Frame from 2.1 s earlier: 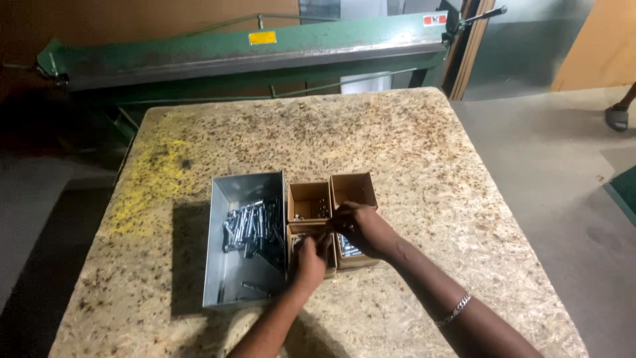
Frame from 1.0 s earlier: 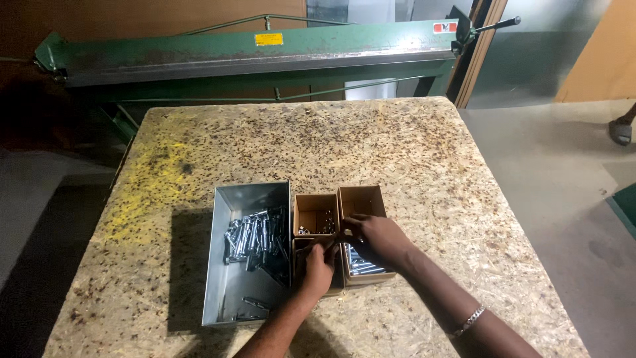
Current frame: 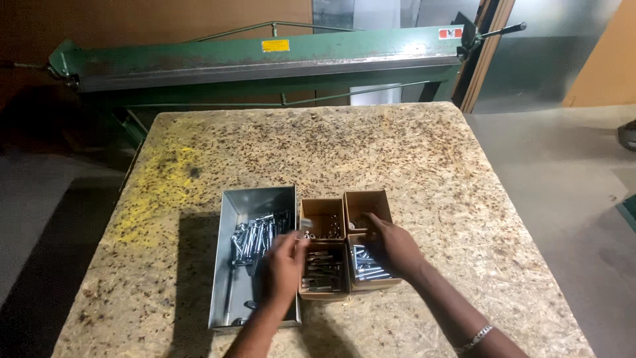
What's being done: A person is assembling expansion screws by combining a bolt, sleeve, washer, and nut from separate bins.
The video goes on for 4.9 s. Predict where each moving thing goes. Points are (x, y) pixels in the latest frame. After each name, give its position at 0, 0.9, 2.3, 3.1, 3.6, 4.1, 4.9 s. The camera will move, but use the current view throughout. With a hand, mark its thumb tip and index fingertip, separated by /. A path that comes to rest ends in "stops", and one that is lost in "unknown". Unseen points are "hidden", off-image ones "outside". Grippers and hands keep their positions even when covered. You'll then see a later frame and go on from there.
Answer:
assembled expansion screw: (303, 228) (264, 242) hidden hidden hidden hidden hidden
metal expansion sleeve: hidden hidden (331, 251) (327, 232) (324, 236) (307, 242) (325, 240)
steel bolt: hidden hidden hidden (345, 236) (334, 245) (304, 236) (325, 234)
left hand: (305, 241)/(300, 232) (270, 247)/(261, 237) (325, 252)/(325, 251) (327, 236)/(323, 227) (326, 240)/(331, 233) (313, 247)/(311, 232) (327, 245)/(330, 231)
right hand: (361, 239)/(359, 216) (369, 258)/(370, 264) (372, 261)/(373, 220) (360, 245)/(356, 234) (338, 252)/(336, 247) (366, 215)/(370, 217) (360, 217)/(359, 203)

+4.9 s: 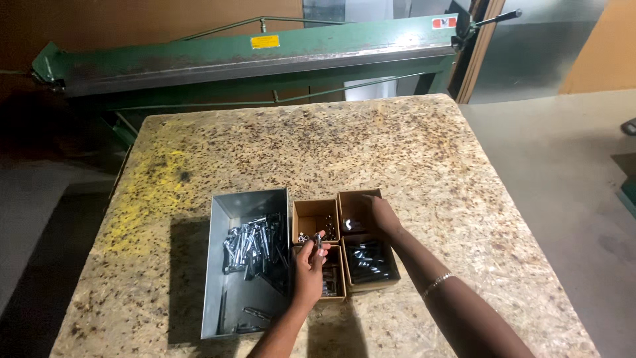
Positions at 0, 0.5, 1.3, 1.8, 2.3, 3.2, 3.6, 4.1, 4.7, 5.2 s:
metal expansion sleeve: (318, 244) (321, 246) (292, 241) (297, 246) (316, 243) (340, 244) (337, 242) (339, 243) (336, 243) (330, 237)
round metal washer: hidden (325, 236) (294, 235) (298, 239) (318, 235) hidden hidden hidden hidden hidden
small hex nut: hidden hidden hidden hidden (333, 216) (349, 236) (346, 237) (348, 236) (344, 235) hidden
left hand: (320, 249)/(323, 234) (317, 262)/(323, 256) (297, 243)/(300, 228) (301, 248)/(304, 234) (318, 247)/(323, 237) (345, 252)/(342, 249) (339, 248)/(339, 253) (342, 247)/(336, 252) (336, 251)/(331, 255) (324, 246)/(330, 233)
right hand: (354, 219)/(352, 204) (328, 234)/(328, 233) (317, 232)/(318, 230) (314, 233)/(319, 230) (336, 221)/(333, 216) (353, 239)/(357, 238) (349, 234)/(355, 234) (354, 236)/(364, 239) (348, 238)/(360, 242) (350, 242)/(350, 220)

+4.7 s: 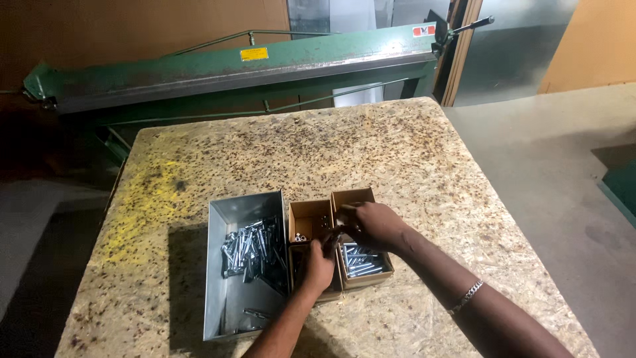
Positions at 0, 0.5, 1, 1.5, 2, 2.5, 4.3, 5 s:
metal expansion sleeve: (331, 241) (325, 234) (243, 243) hidden hidden hidden hidden hidden
steel bolt: hidden hidden hidden hidden hidden (348, 235) (309, 241) (312, 239)
left hand: (331, 249)/(326, 252) (319, 243)/(324, 231) (254, 248)/(246, 241) (281, 249)/(278, 242) (310, 265)/(315, 260) (312, 260)/(316, 252) (318, 254)/(322, 254) (321, 252)/(323, 254)
right hand: (341, 233)/(354, 236) (344, 236)/(342, 217) (356, 253)/(361, 260) (367, 254)/(351, 248) (367, 256)/(343, 239) (355, 246)/(350, 237) (349, 209)/(342, 213) (350, 214)/(348, 220)

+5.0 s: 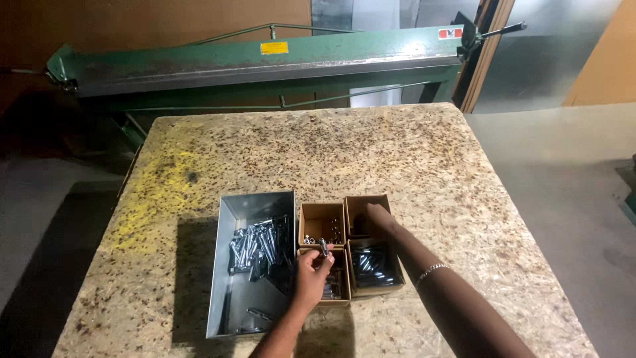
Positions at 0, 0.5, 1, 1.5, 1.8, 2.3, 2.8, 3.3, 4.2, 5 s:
metal expansion sleeve: (324, 250) (327, 250) (317, 256) (307, 260) (294, 258) (298, 257) (312, 245) (338, 244) (339, 247) (337, 250)
round metal washer: hidden (341, 227) (323, 245) (311, 251) (297, 250) (303, 249) (317, 237) hidden hidden hidden
small hex nut: hidden hidden hidden hidden hidden hidden (325, 212) (349, 233) (347, 240) (347, 241)
left hand: (332, 257)/(334, 260) (332, 256)/(333, 262) (323, 259)/(323, 260) (311, 261)/(315, 254) (300, 259)/(303, 257) (304, 258)/(307, 257) (318, 251)/(319, 253) (340, 254)/(336, 254) (330, 256)/(342, 254) (343, 252)/(342, 245)
right hand: (362, 219)/(360, 225) (345, 226)/(343, 225) (325, 242)/(323, 244) (315, 227)/(310, 226) (313, 242)/(315, 237) (310, 239)/(315, 237) (325, 218)/(325, 213) (349, 238)/(344, 233) (344, 238)/(354, 242) (346, 244)/(343, 243)

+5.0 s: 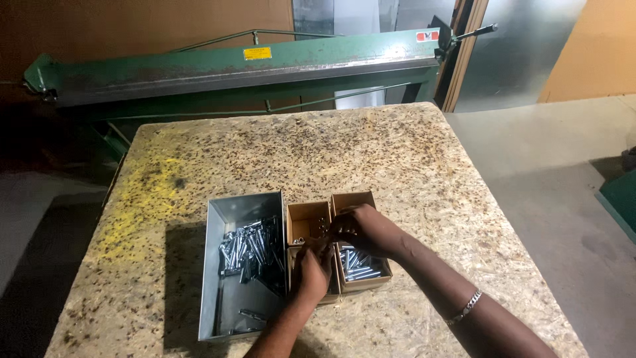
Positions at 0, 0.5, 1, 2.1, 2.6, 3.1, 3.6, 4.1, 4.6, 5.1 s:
left hand: (330, 248)/(329, 240) (324, 249)/(323, 248) (318, 255)/(320, 256) (331, 245)/(331, 243) (341, 243)/(325, 247) (334, 243)/(322, 248) (322, 247)/(328, 241) (336, 239)/(325, 246) (335, 241)/(325, 247) (337, 236)/(326, 243)
right hand: (330, 238)/(327, 237) (328, 238)/(335, 235) (330, 239)/(331, 235) (333, 238)/(331, 238) (334, 227)/(333, 223) (336, 233)/(335, 231) (340, 236)/(341, 238) (334, 235)/(336, 225) (331, 237)/(334, 227) (331, 238)/(335, 230)

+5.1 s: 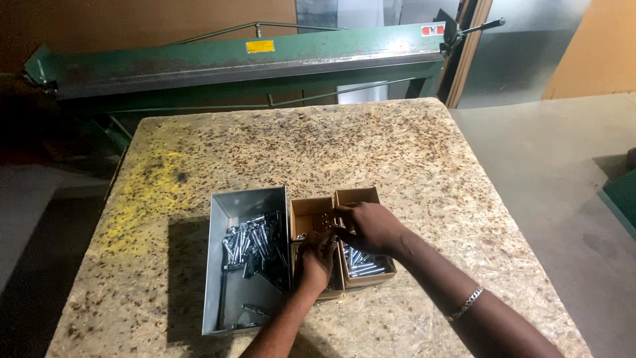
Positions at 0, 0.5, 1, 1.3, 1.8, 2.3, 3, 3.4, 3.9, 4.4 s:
metal expansion sleeve: (328, 240) (324, 240) (269, 229) hidden hidden hidden hidden hidden hidden hidden
metal expansion sleeve: hidden hidden hidden hidden hidden hidden (327, 246) (327, 233) (308, 237) (309, 243)
steel bolt: hidden hidden hidden hidden (350, 243) (349, 243) (350, 235) (336, 241) (302, 230) (306, 237)
left hand: (342, 233)/(331, 239) (323, 239)/(321, 243) (274, 240)/(268, 232) (275, 238)/(274, 233) (320, 253)/(319, 255) (322, 255)/(322, 259) (337, 245)/(335, 240) (340, 241)/(325, 224) (321, 243)/(318, 236) (318, 249)/(320, 243)
right hand: (337, 235)/(341, 227) (341, 227)/(331, 211) (370, 230)/(368, 212) (365, 244)/(366, 245) (354, 266)/(359, 266) (355, 248)/(355, 247) (363, 225)/(370, 223) (347, 249)/(348, 248) (339, 228)/(347, 216) (355, 217)/(355, 214)

